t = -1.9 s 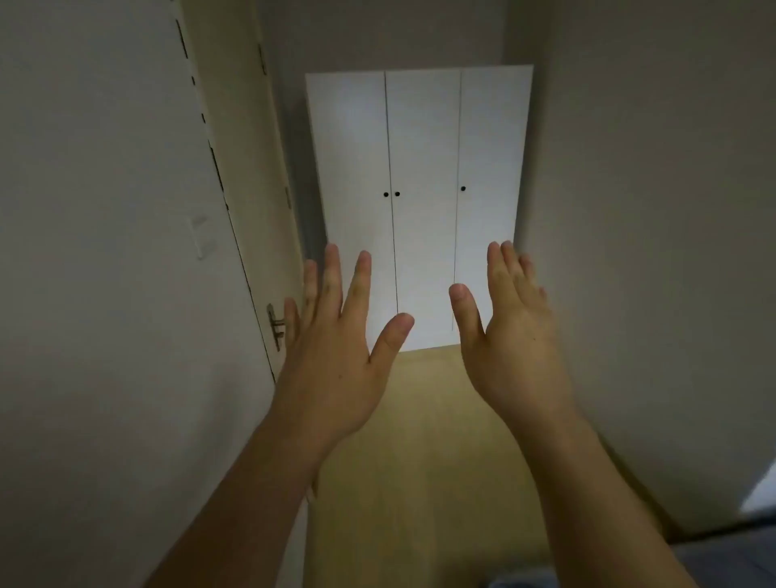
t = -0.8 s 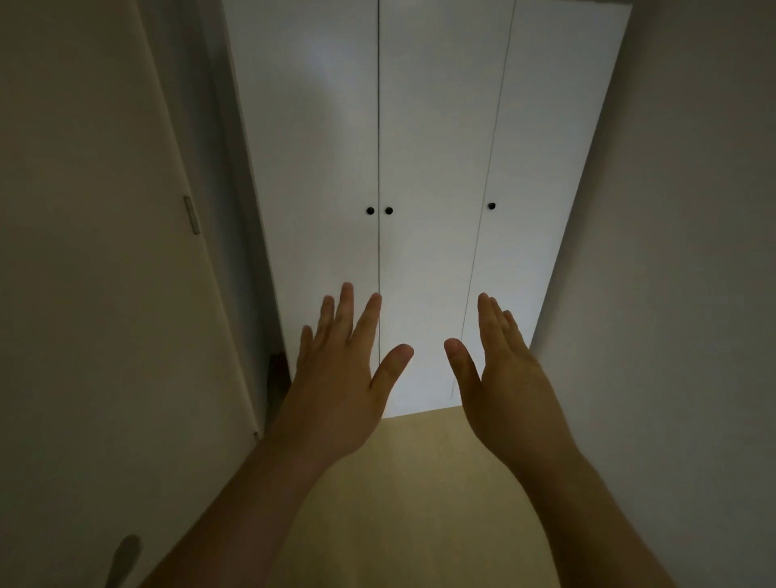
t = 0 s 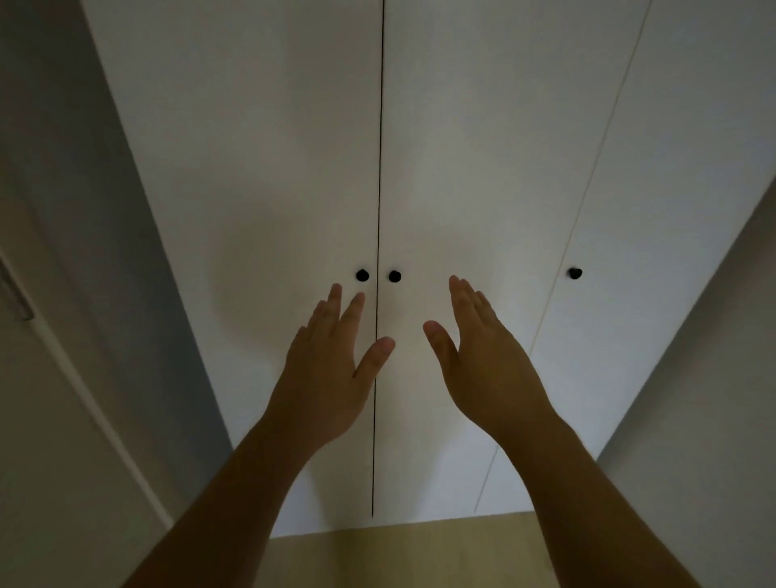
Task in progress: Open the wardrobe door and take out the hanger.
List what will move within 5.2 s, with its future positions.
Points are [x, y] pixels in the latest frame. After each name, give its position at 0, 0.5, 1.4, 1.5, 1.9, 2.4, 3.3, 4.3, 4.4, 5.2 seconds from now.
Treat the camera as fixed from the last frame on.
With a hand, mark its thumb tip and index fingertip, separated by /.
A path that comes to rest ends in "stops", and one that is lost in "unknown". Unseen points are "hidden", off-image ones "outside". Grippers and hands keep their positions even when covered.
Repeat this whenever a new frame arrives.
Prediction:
white wardrobe door: [267, 242] [267, 242] [262, 250] [260, 255] [242, 272] [159, 294] [91, 270] [144, 382] stops
white wardrobe door: [479, 236] [479, 236] [479, 236] [479, 236] [479, 236] [479, 236] [479, 236] [479, 236] [479, 236] [481, 255]
left hand: [384, 337]/[359, 288] [382, 283]/[373, 260] [364, 309]/[360, 304] [356, 314]/[353, 312] [302, 306]/[305, 292] [186, 358]/[204, 344] outside [249, 263]/[266, 257] [293, 253]/[309, 249] [375, 239]/[395, 248]
right hand: [429, 322]/[455, 274] [405, 284]/[421, 255] [379, 274]/[375, 264] [361, 275]/[353, 275] [338, 302]/[323, 304] [229, 350]/[214, 355] [36, 407]/outside [312, 290]/[297, 263] [346, 282]/[335, 255] [433, 306]/[435, 276]

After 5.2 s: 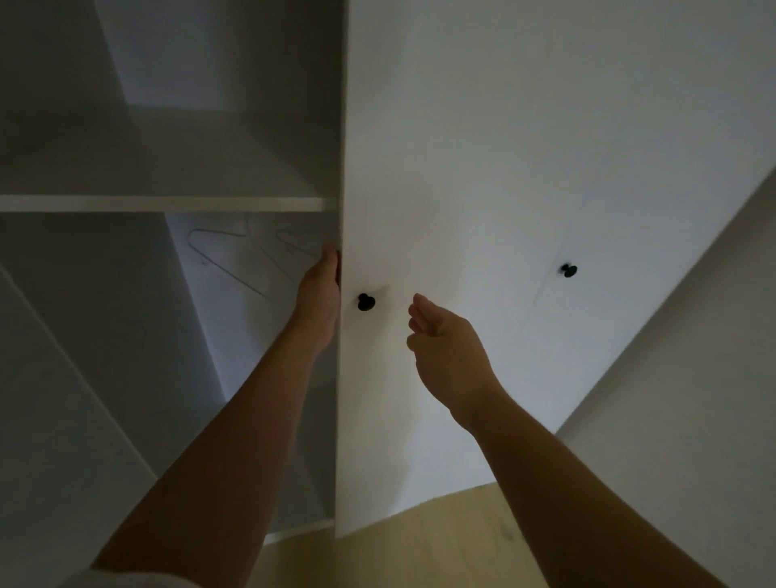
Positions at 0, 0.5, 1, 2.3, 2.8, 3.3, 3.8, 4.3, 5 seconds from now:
white wardrobe door: [455, 242] [588, 354] [708, 341] [506, 365] stops
white wire hanger: [236, 257] [236, 257] [236, 257] [236, 257] [236, 257] [285, 269] [299, 259] [420, 342] outside
left hand: [329, 240]/[359, 254] [451, 353]/[488, 366] [730, 434]/[740, 436] [456, 369]/[473, 389] [288, 273]/[291, 289] [287, 264]/[292, 261] [315, 256]/[312, 251] [415, 347]/[423, 349] outside
right hand: [420, 345]/[419, 297] [533, 463]/[525, 391] outside [519, 383]/[536, 365] [367, 303]/[370, 303] [319, 286]/[329, 283] [345, 276]/[353, 264] [456, 347]/[450, 355] unknown

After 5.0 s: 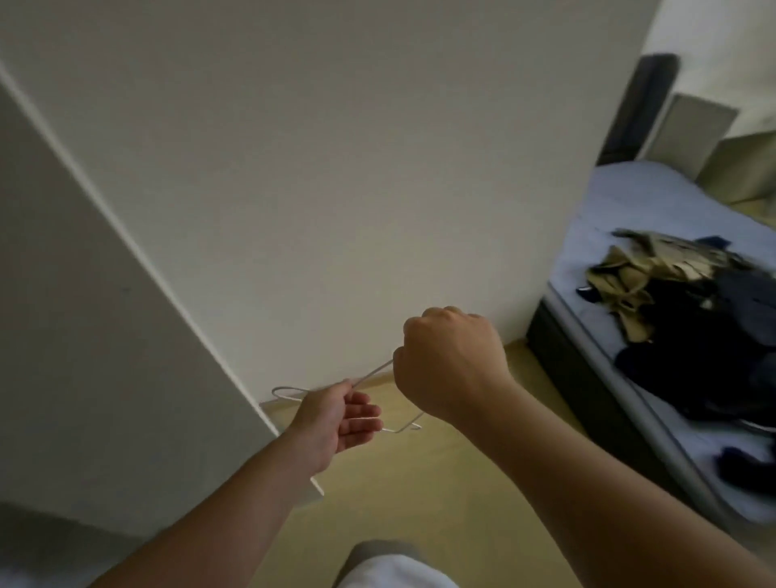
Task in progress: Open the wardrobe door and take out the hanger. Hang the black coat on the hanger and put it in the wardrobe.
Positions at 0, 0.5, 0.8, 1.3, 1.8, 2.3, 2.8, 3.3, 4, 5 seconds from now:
white wire hanger: [378, 394] [692, 388] outside outside outside outside outside outside outside outside
black coat: [734, 333] [734, 333] [734, 333] [734, 333] [734, 333] [734, 333] outside outside outside outside
left hand: [354, 381]/[368, 400] [609, 354]/[616, 366] [771, 359]/outside outside outside outside outside outside outside outside
right hand: [403, 338]/[423, 356] outside outside outside outside outside outside outside outside outside

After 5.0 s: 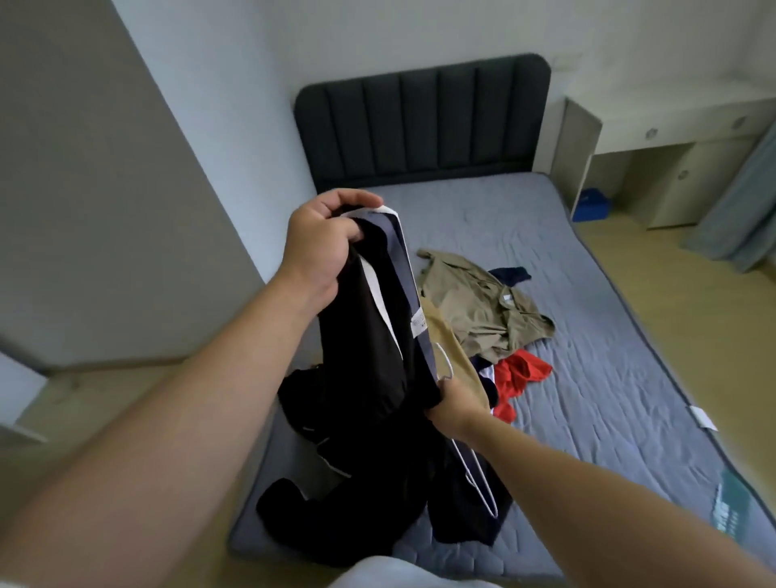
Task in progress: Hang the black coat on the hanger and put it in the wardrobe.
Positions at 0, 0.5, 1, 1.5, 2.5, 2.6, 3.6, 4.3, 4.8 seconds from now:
white wire hanger: [458, 424] [393, 268] [388, 233] [405, 231] [376, 287] [380, 286] [432, 300] [457, 322] [414, 268]
black coat: [376, 376] [369, 368] [410, 374] [408, 374] [358, 340] [363, 333] [383, 339] [348, 366] [311, 378]
left hand: [358, 241]/[378, 208] [280, 341]/[273, 299] [360, 359]/[337, 364] [369, 385]/[362, 387] [288, 160]/[305, 167] [289, 221]/[302, 224] [311, 238]/[324, 261] [185, 210]/[210, 212] [228, 274]/[220, 248]
right hand: [426, 408]/[434, 406] [375, 251]/[374, 247] [362, 193]/[355, 190] [385, 182]/[384, 173] [360, 268]/[357, 259] [368, 255]/[360, 249] [411, 212]/[413, 215] [398, 310]/[428, 310] [380, 245]/[376, 279]

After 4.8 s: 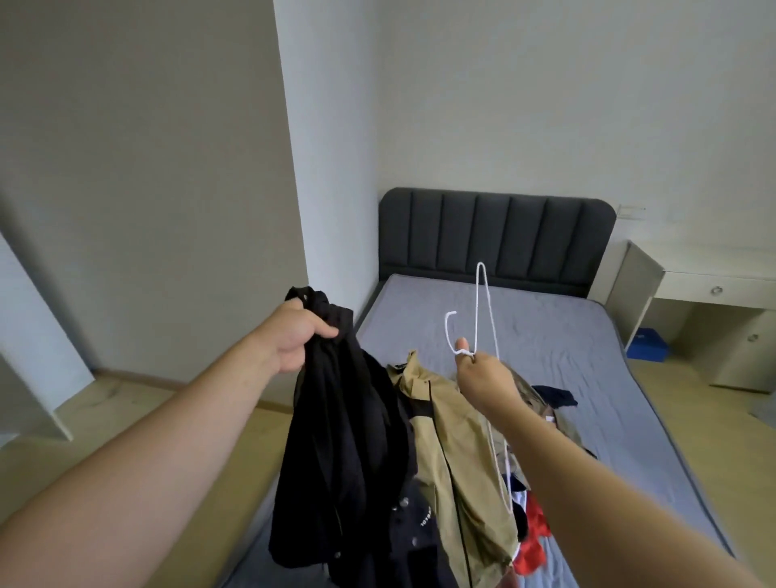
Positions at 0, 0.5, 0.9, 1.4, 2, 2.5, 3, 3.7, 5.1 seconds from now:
white wire hanger: [487, 370] [412, 431] [401, 425] [410, 454] [422, 444] [388, 403] [425, 400] [376, 366] [50, 381]
black coat: [346, 449] [322, 475] [337, 472] [353, 472] [372, 464] [365, 444] [399, 460] [344, 447] [94, 468]
left hand: [333, 336]/[334, 314] [296, 360]/[310, 345] [351, 352]/[368, 350] [404, 385]/[394, 366] [426, 365]/[395, 361] [384, 329]/[375, 306] [425, 345]/[408, 310] [345, 297]/[335, 290] [69, 347]/[34, 334]
right hand: [461, 342]/[450, 370] [436, 400]/[437, 431] [424, 382]/[419, 387] [420, 380]/[417, 392] [423, 374]/[405, 384] [425, 410]/[409, 408] [417, 319]/[396, 276] [439, 428]/[434, 424] [79, 367]/[110, 386]

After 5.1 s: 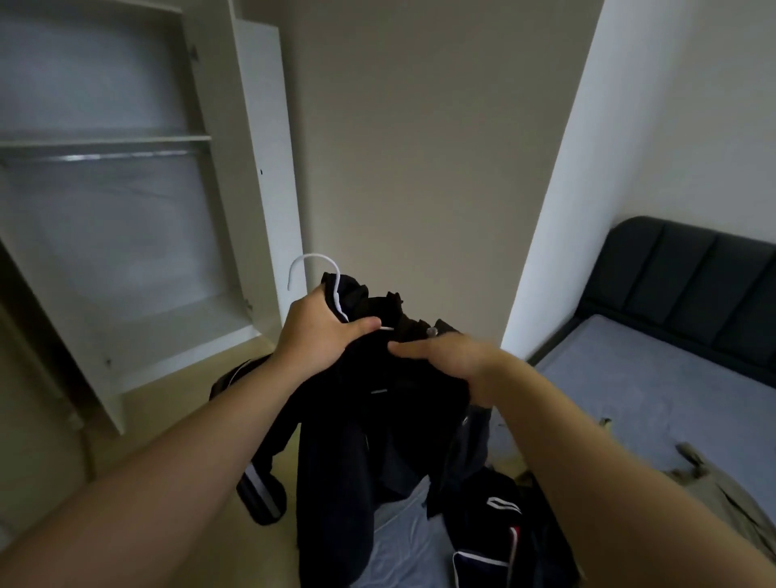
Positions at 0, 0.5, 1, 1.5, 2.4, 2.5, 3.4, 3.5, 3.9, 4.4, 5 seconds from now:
white wire hanger: [358, 339] [270, 303] [217, 251] [168, 205] [143, 178] [142, 175] [115, 184] [115, 184] [111, 184] stops
black coat: [370, 430] [288, 387] [230, 313] [183, 258] [156, 215] [155, 210] [132, 209] [133, 209] [128, 213] [127, 224] [135, 225]
left hand: [381, 319]/[355, 295] [291, 299]/[271, 275] [218, 238]/[211, 231] [154, 233]/[157, 240] [119, 181]/[120, 181] [120, 180]/[122, 177] [102, 191]/[97, 190] [99, 191]/[92, 188] [104, 185]/[101, 183] [101, 178]/[98, 171] [103, 182]/[98, 171]
right hand: [387, 341]/[393, 361] [313, 281]/[327, 296] [239, 252]/[244, 262] [193, 207]/[195, 214] [161, 178]/[164, 184] [160, 176]/[163, 182] [128, 178]/[130, 182] [128, 178]/[130, 183] [124, 181]/[127, 185] [124, 178]/[129, 180] [124, 178]/[122, 176]

